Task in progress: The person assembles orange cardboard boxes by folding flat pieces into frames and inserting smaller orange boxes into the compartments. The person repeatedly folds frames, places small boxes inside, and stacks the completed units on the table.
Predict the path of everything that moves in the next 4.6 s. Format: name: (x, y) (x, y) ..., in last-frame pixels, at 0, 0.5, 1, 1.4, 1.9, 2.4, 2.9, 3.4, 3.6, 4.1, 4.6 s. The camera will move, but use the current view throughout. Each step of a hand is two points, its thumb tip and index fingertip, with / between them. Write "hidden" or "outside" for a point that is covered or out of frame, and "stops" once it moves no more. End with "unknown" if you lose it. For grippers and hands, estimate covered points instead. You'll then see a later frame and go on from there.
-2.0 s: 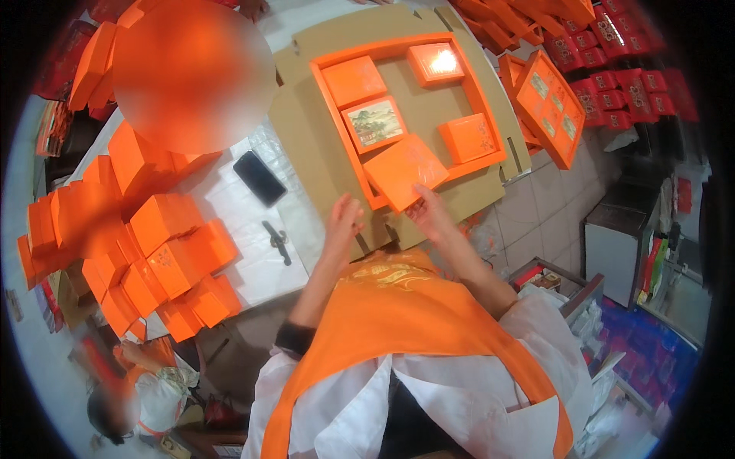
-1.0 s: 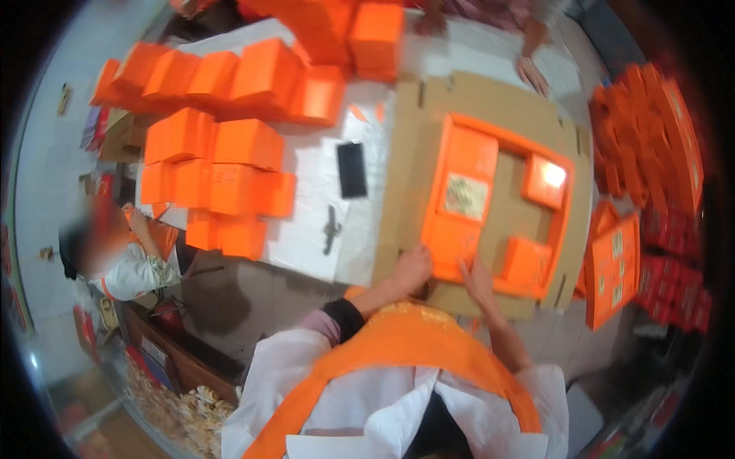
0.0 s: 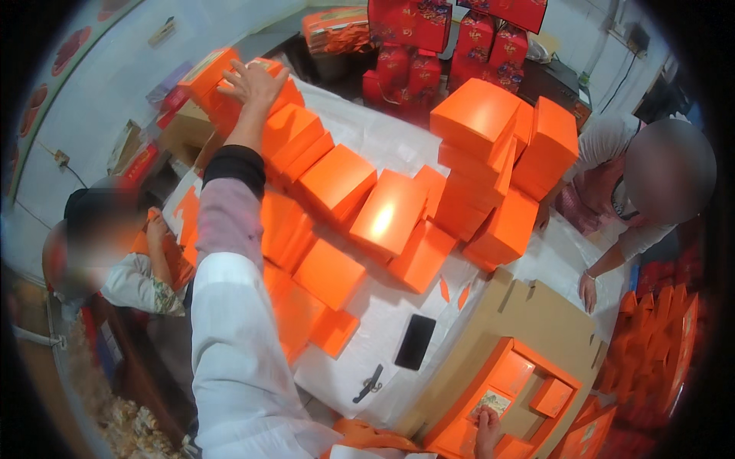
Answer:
square orange box with landscape picture: (260, 78) (249, 66) (508, 398) outside (526, 426) (530, 425) (531, 428) (540, 445) (531, 437) (530, 426) (529, 436)
left hand: (286, 73)/(249, 64) (269, 68)/(227, 63) (466, 432)/(491, 407) (505, 430)/(500, 416) (523, 414)/(515, 392) (513, 425)/(515, 407) (527, 422)/(517, 405) (550, 430)/(560, 405) (519, 434)/(508, 422) (515, 419)/(513, 400) (513, 432)/(518, 414)
right hand: (484, 414)/(480, 413) (481, 419)/(478, 415) (483, 416)/(507, 388) (526, 452)/(530, 437) (516, 449)/(535, 443) (517, 449)/(536, 443) (515, 447)/(537, 441) (543, 448)/(540, 435) (531, 438)/(524, 428) (529, 448)/(540, 444) (519, 453)/(529, 450)

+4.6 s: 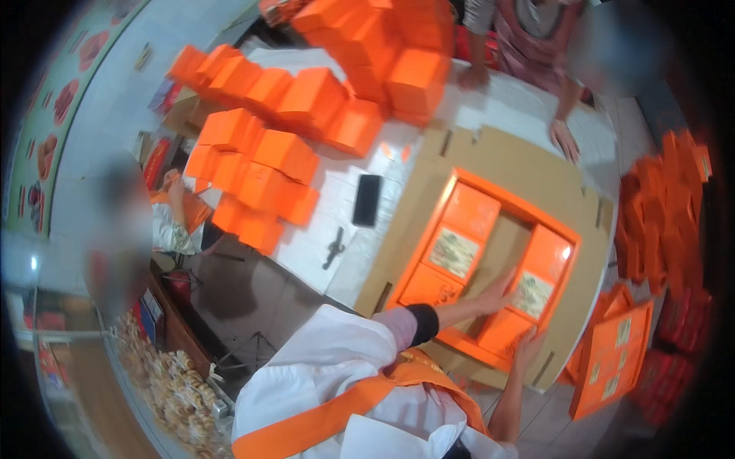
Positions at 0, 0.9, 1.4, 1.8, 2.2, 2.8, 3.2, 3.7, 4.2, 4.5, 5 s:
long orange box with picture and calligraphy: (318, 94) (311, 95) (314, 94) (325, 102) (340, 194) (445, 297) (495, 279) (530, 277) (530, 279) (500, 273) (514, 239)
long orange box with picture and calligraphy: hidden hidden (296, 106) (308, 101) (299, 173) (423, 266) (425, 253) (423, 265) stops
left hand: (512, 292)/(512, 268) (290, 107)/(292, 118) (299, 109)/(303, 118) (303, 109)/(312, 120) (297, 153)/(313, 154) (406, 241)/(424, 245) (412, 237)/(416, 225) (415, 253)/(407, 232) (415, 255)/(410, 234) (415, 256)/(408, 235) (421, 257)/(413, 237)
right hand: (534, 327)/(549, 326) (324, 95)/(337, 104) (324, 96)/(331, 102) (332, 100)/(340, 104) (342, 196)/(331, 194) (413, 315)/(439, 299) (498, 306)/(504, 296) (497, 268)/(485, 261) (516, 301)/(501, 294) (483, 296)/(472, 289) (495, 254)/(488, 255)

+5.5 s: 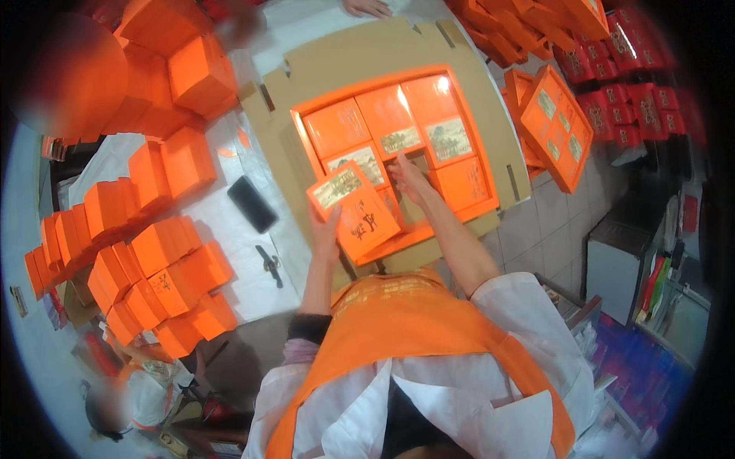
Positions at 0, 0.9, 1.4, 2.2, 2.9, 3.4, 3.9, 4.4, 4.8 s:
small square orange box with calligraphy: (374, 216) (374, 216) (374, 216) (374, 216) (373, 216) (397, 217) (546, 169) (540, 159) (553, 155)
square orange box with landscape picture: (448, 140) (448, 140) (448, 140) (448, 140) (445, 138) (483, 141) (599, 157) (589, 146) (587, 146)
long orange box with picture and calligraphy: (389, 119) (391, 121) (391, 121) (391, 121) (382, 120) (422, 113) (579, 120) (569, 116) (570, 118)
long orange box with picture and calligraphy: (353, 210) (460, 250) (423, 199) (419, 186) (415, 186) (448, 189) (578, 169) (570, 159) (573, 159)
orange cardboard tray: (396, 158) (396, 158) (396, 158) (396, 158) (395, 156) (431, 155) (574, 146) (566, 139) (568, 137)
left hand: (339, 206)/(319, 193) (441, 254)/(432, 214) (403, 191)/(399, 193) (413, 206)/(385, 187) (341, 225)/(322, 217) (360, 221)/(337, 211) (528, 161)/(513, 146) (529, 162)/(519, 147) (460, 111)/(449, 107)
right hand: (400, 152)/(397, 159) (466, 228)/(459, 197) (449, 225)/(447, 220) (440, 209)/(443, 200) (478, 182)/(476, 178) (505, 194)/(506, 185) (594, 201)/(592, 197) (589, 185)/(590, 183) (531, 224)/(527, 204)

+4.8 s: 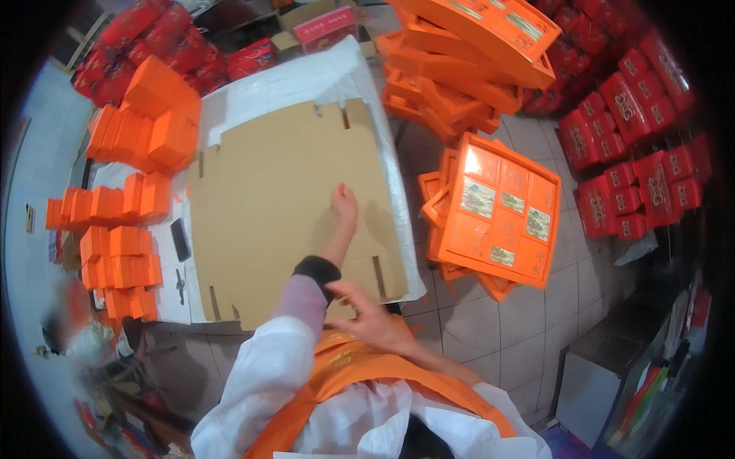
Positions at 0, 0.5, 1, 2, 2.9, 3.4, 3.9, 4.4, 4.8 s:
brown and orange foldable cardboard sheet: (287, 212) (287, 212) (287, 221) (287, 221) (276, 245) (290, 228) (301, 236) (304, 237) (301, 252)
left hand: (350, 187)/(345, 183) (193, 225)/(197, 226) (218, 264)/(215, 263) (208, 273)/(207, 268) (213, 288)/(202, 277) (239, 282)/(229, 265) (245, 274)/(232, 263) (246, 292)/(242, 275) (240, 321)/(249, 305)
right hand: (346, 306)/(346, 284) (183, 405)/(184, 405) (405, 242)/(414, 234) (394, 244)/(396, 238) (408, 272)/(414, 260) (386, 258)/(395, 238) (380, 259)/(394, 245) (385, 260)/(396, 244) (386, 258)/(396, 243)

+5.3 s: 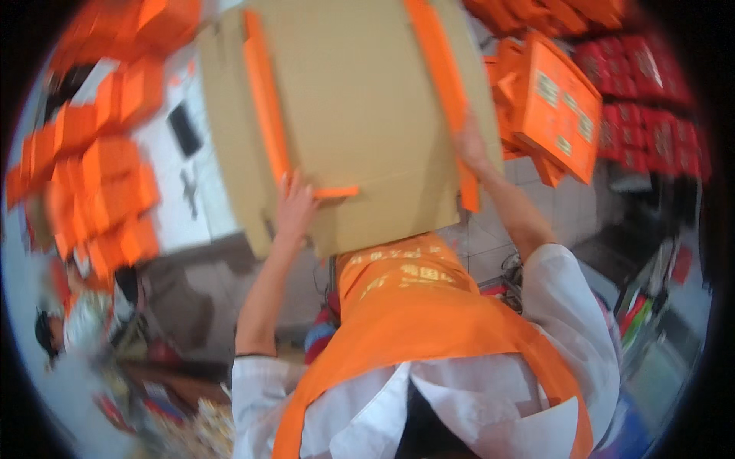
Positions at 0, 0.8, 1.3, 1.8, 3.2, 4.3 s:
brown and orange foldable cardboard sheet: (362, 109) (370, 98) (370, 101) (368, 103) (364, 135) (384, 108)
left hand: (317, 197)/(309, 188) (322, 186)/(322, 173) (329, 172)/(333, 159) (313, 168)/(318, 154) (299, 220)/(317, 204) (338, 222)/(347, 210)
right hand: (457, 123)/(467, 104) (453, 168)/(449, 157) (426, 158)/(430, 158) (422, 156)/(422, 160) (464, 187)/(443, 169) (484, 200)/(471, 181)

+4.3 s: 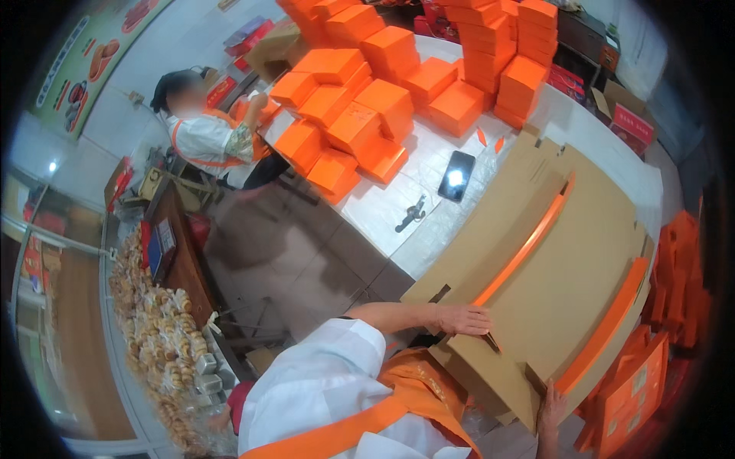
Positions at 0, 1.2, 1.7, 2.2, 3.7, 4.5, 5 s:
brown and orange foldable cardboard sheet: (557, 293) (564, 286) (558, 286) (563, 288) (531, 334) stops
left hand: (467, 332)/(484, 331) (506, 365)/(524, 353) (472, 328)/(476, 322) (463, 339)/(464, 332) (524, 249)/(515, 250) (518, 260)/(492, 226) (514, 254)/(507, 238)
right hand: (547, 400)/(552, 382) (551, 378)/(569, 361) (529, 387)/(540, 376) (526, 407)/(541, 393) (602, 304)/(598, 309) (610, 299)/(611, 300) (621, 306)/(610, 306)

